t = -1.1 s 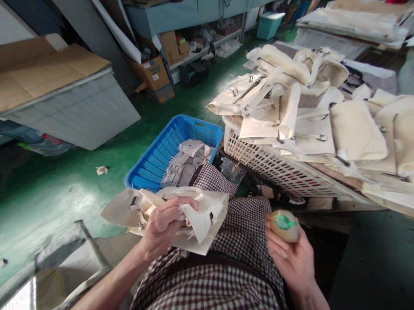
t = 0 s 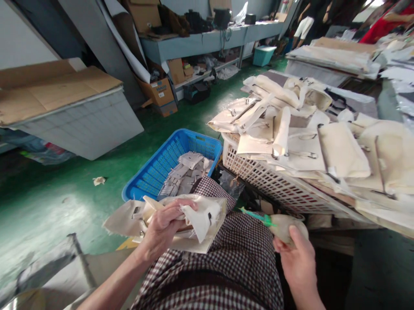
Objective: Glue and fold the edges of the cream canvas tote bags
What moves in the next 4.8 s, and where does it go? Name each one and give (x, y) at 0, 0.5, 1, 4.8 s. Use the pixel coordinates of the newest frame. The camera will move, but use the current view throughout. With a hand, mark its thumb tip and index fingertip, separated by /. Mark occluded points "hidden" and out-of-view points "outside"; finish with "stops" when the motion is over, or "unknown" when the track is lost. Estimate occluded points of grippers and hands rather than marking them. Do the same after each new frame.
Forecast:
glue squeeze bottle with green nozzle: (287, 228) (294, 237) (309, 230) hidden
cream canvas tote bag: (171, 221) (168, 214) hidden outside
left hand: (187, 213)/(197, 212) (183, 183)/(176, 188) unknown
right hand: (290, 228)/(287, 225) (301, 235)/(281, 224) (325, 228)/(290, 215) unknown

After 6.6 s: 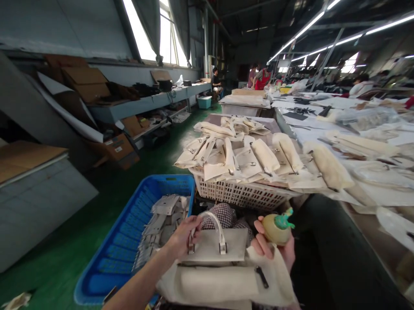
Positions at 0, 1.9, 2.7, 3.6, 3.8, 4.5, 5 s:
glue squeeze bottle with green nozzle: (276, 228) (288, 244) (266, 243) (254, 222) (254, 223) (259, 236) (259, 247)
cream canvas tote bag: (223, 269) (206, 228) (206, 245) stops
left hand: (202, 216)/(201, 221) (217, 203)/(215, 204) (218, 210)/(216, 217) stops
right hand: (288, 228)/(265, 221) (289, 242)/(282, 241) (262, 242)/(271, 231) (245, 223)/(256, 210) (245, 223)/(256, 210) (254, 234)/(264, 224) (254, 247)/(261, 234)

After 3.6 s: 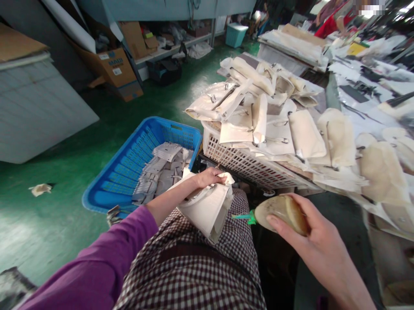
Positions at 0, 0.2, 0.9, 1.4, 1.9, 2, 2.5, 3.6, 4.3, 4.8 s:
glue squeeze bottle with green nozzle: (279, 214) (279, 214) (269, 221) (265, 230) (265, 224) (266, 229) (266, 234) (264, 238) (262, 248) (277, 253)
left hand: (228, 183)/(223, 185) (228, 183)/(223, 184) (228, 181)/(222, 185) (228, 181)/(223, 185) (230, 182)/(224, 186) (229, 182)/(224, 186) (229, 181)/(224, 185) (230, 182)/(223, 186) (229, 181)/(223, 185) (222, 170)/(218, 175)
right hand: (271, 215)/(281, 199) (271, 214)/(281, 199) (266, 220)/(276, 209) (263, 231)/(268, 217) (263, 227)/(273, 212) (264, 233)/(271, 216) (265, 234)/(271, 221) (263, 240)/(271, 224) (262, 248)/(266, 234) (278, 252)/(273, 242)

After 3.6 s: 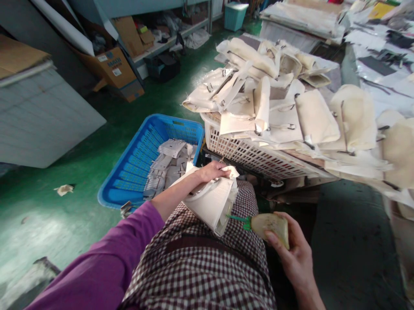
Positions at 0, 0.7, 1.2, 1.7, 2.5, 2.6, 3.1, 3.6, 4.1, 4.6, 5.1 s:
glue squeeze bottle with green nozzle: (269, 229) (267, 240) (282, 245) (301, 238) (275, 220) (275, 223) (275, 229) (273, 228) (273, 231) (280, 237) (279, 243)
cream canvas tote bag: (210, 199) (210, 198) (208, 194) (200, 193) (199, 196) (199, 197) (198, 202) (200, 204) (198, 207) (196, 208) (196, 209)
left hand: (232, 174)/(226, 178) (231, 173)/(225, 177) (222, 162)/(219, 168) (208, 183)/(216, 188) (209, 189)/(217, 192) (209, 188)/(217, 194) (208, 202)/(217, 207) (210, 204)/(217, 211) (203, 208)/(215, 212) (199, 210)/(213, 213) (199, 210)/(214, 216)
right hand: (267, 231)/(276, 215) (266, 239)/(272, 225) (284, 243)/(279, 233) (304, 236)/(297, 229) (274, 217)/(276, 213) (275, 219)/(274, 216) (275, 230)/(283, 221) (275, 226)/(280, 220) (275, 227)/(275, 223) (281, 234)/(282, 229) (279, 239)/(275, 234)

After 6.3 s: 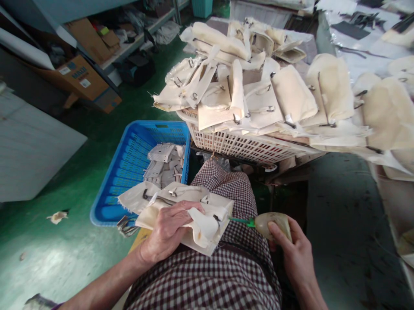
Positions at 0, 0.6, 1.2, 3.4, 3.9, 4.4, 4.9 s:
glue squeeze bottle with green nozzle: (272, 226) (270, 225) (275, 227) (296, 222) (302, 206) (272, 203) (263, 169)
cream canvas tote bag: (180, 215) (180, 215) (180, 216) (174, 190) (190, 210) (194, 225) (169, 226)
left hand: (189, 216)/(201, 225) (190, 215)/(203, 222) (191, 215)/(202, 223) (166, 151)/(164, 155) (153, 187)/(156, 184) (178, 223)/(169, 192) (203, 231)/(215, 239)
right hand: (270, 223)/(274, 218) (270, 222)/(274, 218) (275, 224)/(273, 220) (310, 216)/(277, 206) (323, 207)/(279, 188) (284, 196)/(251, 192) (286, 161)/(249, 180)

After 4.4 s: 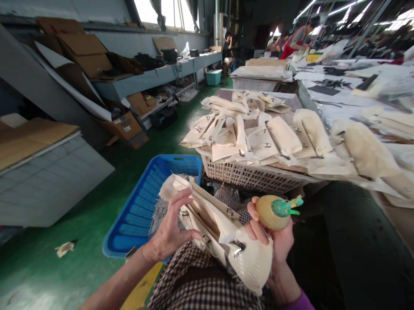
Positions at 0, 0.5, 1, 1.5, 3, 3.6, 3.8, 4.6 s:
glue squeeze bottle with green nozzle: (273, 212) (262, 185) (243, 178) (297, 221) (288, 245) (293, 253) (292, 242) (289, 245)
cream canvas tote bag: (213, 228) (196, 225) (187, 223) (206, 232) (211, 236) stops
left hand: (200, 229)/(195, 202) (220, 234)/(230, 241) (227, 229)/(242, 226) (218, 198)/(218, 200) (229, 205)/(231, 209) stops
right hand: (282, 206)/(256, 202) (277, 179)/(253, 194) (254, 171)/(237, 181) (301, 214)/(292, 218) (285, 243)/(288, 229) (291, 256)/(291, 236) (290, 243)/(294, 229) (288, 246)/(293, 231)

